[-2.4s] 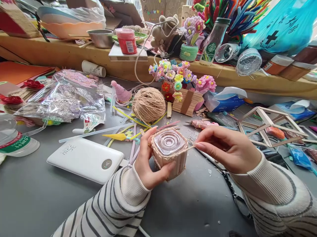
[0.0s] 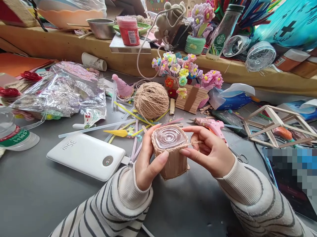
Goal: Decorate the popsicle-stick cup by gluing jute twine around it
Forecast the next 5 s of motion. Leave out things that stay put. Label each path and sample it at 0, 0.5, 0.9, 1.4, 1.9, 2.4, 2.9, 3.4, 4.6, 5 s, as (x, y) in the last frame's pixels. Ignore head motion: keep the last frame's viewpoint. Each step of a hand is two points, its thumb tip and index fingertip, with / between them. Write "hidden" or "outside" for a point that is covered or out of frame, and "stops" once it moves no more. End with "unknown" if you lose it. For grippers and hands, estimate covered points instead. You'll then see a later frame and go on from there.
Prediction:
left hand: (168, 151)/(161, 126) (164, 148)/(161, 126) (168, 150)/(163, 126) (168, 150)/(161, 126) (171, 155)/(161, 126) (171, 155)/(161, 127) stops
right hand: (177, 151)/(180, 132) (176, 154)/(179, 134) (187, 145)/(183, 131) (192, 136)/(194, 136) (184, 148)/(190, 136) (185, 149)/(189, 134) (188, 146)/(191, 133) (185, 150)/(188, 134) (182, 152)/(187, 132) (180, 156)/(186, 131)

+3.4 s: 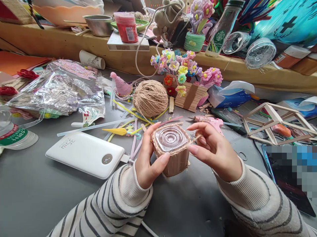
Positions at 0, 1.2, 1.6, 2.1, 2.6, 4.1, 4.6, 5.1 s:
left hand: (170, 153)/(162, 125) (170, 154)/(161, 126) (170, 155)/(162, 126) (171, 155)/(161, 125) (170, 156)/(160, 126) (170, 155)/(162, 125) (169, 156)/(161, 125) (167, 152)/(153, 122)
right hand: (184, 147)/(187, 132) (181, 150)/(186, 130) (178, 153)/(185, 129) (179, 153)/(185, 128) (177, 157)/(183, 126) (181, 153)/(185, 125) (191, 147)/(190, 120) (192, 143)/(188, 120)

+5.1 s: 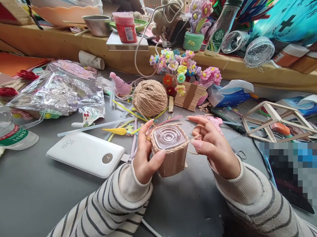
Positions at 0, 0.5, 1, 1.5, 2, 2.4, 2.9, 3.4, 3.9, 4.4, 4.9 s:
popsicle-stick cup: (170, 149) (168, 150) (168, 155) (171, 164) (169, 164) (170, 161) (183, 166) stops
strand of jute twine: (188, 142) (184, 140) (188, 146) (189, 156) (185, 147) (185, 142) (189, 149) (187, 155) stops
left hand: (167, 150)/(152, 121) (171, 158)/(156, 122) (170, 159)/(157, 122) (168, 172)/(165, 124) (168, 149)/(165, 128) (172, 152)/(165, 131) (176, 155)/(166, 130) (187, 169)/(171, 130) (181, 171)/(186, 151) (183, 169)/(181, 155) (184, 168)/(178, 152)
right hand: (191, 141)/(187, 119) (187, 136)/(185, 127) (192, 147)/(189, 139) (196, 156)/(192, 159) (189, 148)/(187, 149) (191, 142)/(188, 143) (195, 151)/(193, 154) (194, 156)/(194, 160) (193, 159)/(192, 164) stops

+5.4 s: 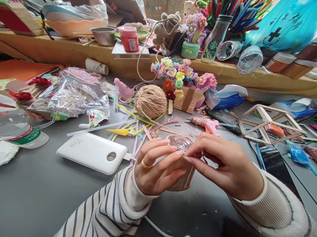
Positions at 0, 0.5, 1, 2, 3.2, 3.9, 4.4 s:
popsicle-stick cup: (179, 162) (179, 162) (179, 162) (179, 160) (175, 158) stops
strand of jute twine: (184, 154) (190, 153) (190, 153) (191, 155) (185, 145) (185, 146) (182, 141)
left hand: (182, 165)/(179, 154) (178, 161)/(177, 152) (178, 161)/(176, 153) (173, 160)/(174, 154) (170, 155)/(172, 145) (170, 154)/(171, 145) (170, 153)/(169, 143)
right hand: (189, 157)/(188, 162) (203, 152)/(198, 155) (204, 150)/(199, 155) (208, 148)/(203, 157) (204, 146)/(192, 146) (201, 151)/(193, 149) (180, 173)/(187, 143)

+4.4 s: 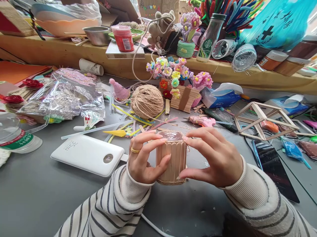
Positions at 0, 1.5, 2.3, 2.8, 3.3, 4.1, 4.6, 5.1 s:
popsicle-stick cup: (171, 157) (171, 157) (171, 150) (168, 145) (170, 146) (170, 150) stops
strand of jute twine: (178, 141) (178, 140) (182, 143) (182, 145) (179, 155) (182, 142) (183, 142) (184, 147)
left hand: (167, 153)/(166, 143) (147, 143)/(149, 130) (173, 159)/(164, 131) (174, 154)/(165, 131) (176, 158)/(157, 129) (173, 157)/(157, 126) (171, 155)/(162, 131) (171, 155)/(166, 134)
right hand: (177, 172)/(184, 142) (177, 167)/(182, 139) (187, 149)/(186, 141) (190, 142)/(186, 141) (184, 154)/(183, 142) (191, 145)/(184, 138) (193, 142)/(186, 137) (199, 147)/(193, 148)

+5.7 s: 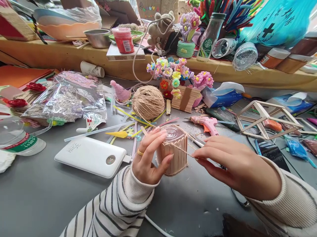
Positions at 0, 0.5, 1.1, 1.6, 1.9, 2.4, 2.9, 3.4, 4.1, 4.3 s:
strand of jute twine: (182, 151) (182, 151) (175, 149) (180, 150) (180, 151) (175, 153) (180, 150) stops
pink hot glue gun: (206, 123) (206, 123) (206, 123) (206, 123) (206, 123) (206, 123) (206, 122) (206, 122) (217, 111) (222, 109)
left hand: (170, 153)/(168, 135) (177, 160)/(170, 142) (177, 161)/(173, 145) (176, 160)/(175, 148) (172, 158)/(174, 147) (168, 152)/(167, 140) (167, 152)/(169, 141) (167, 153)/(169, 143) (169, 153)/(163, 140) (168, 153)/(166, 143)
right hand: (199, 158)/(195, 160) (194, 150)/(192, 144) (183, 154)/(178, 152) (188, 151)/(183, 146) (187, 152)/(187, 149) (181, 164)/(182, 169) (202, 126)/(212, 129) (203, 126)/(210, 125) (216, 119)/(222, 116) (217, 118)/(225, 118)

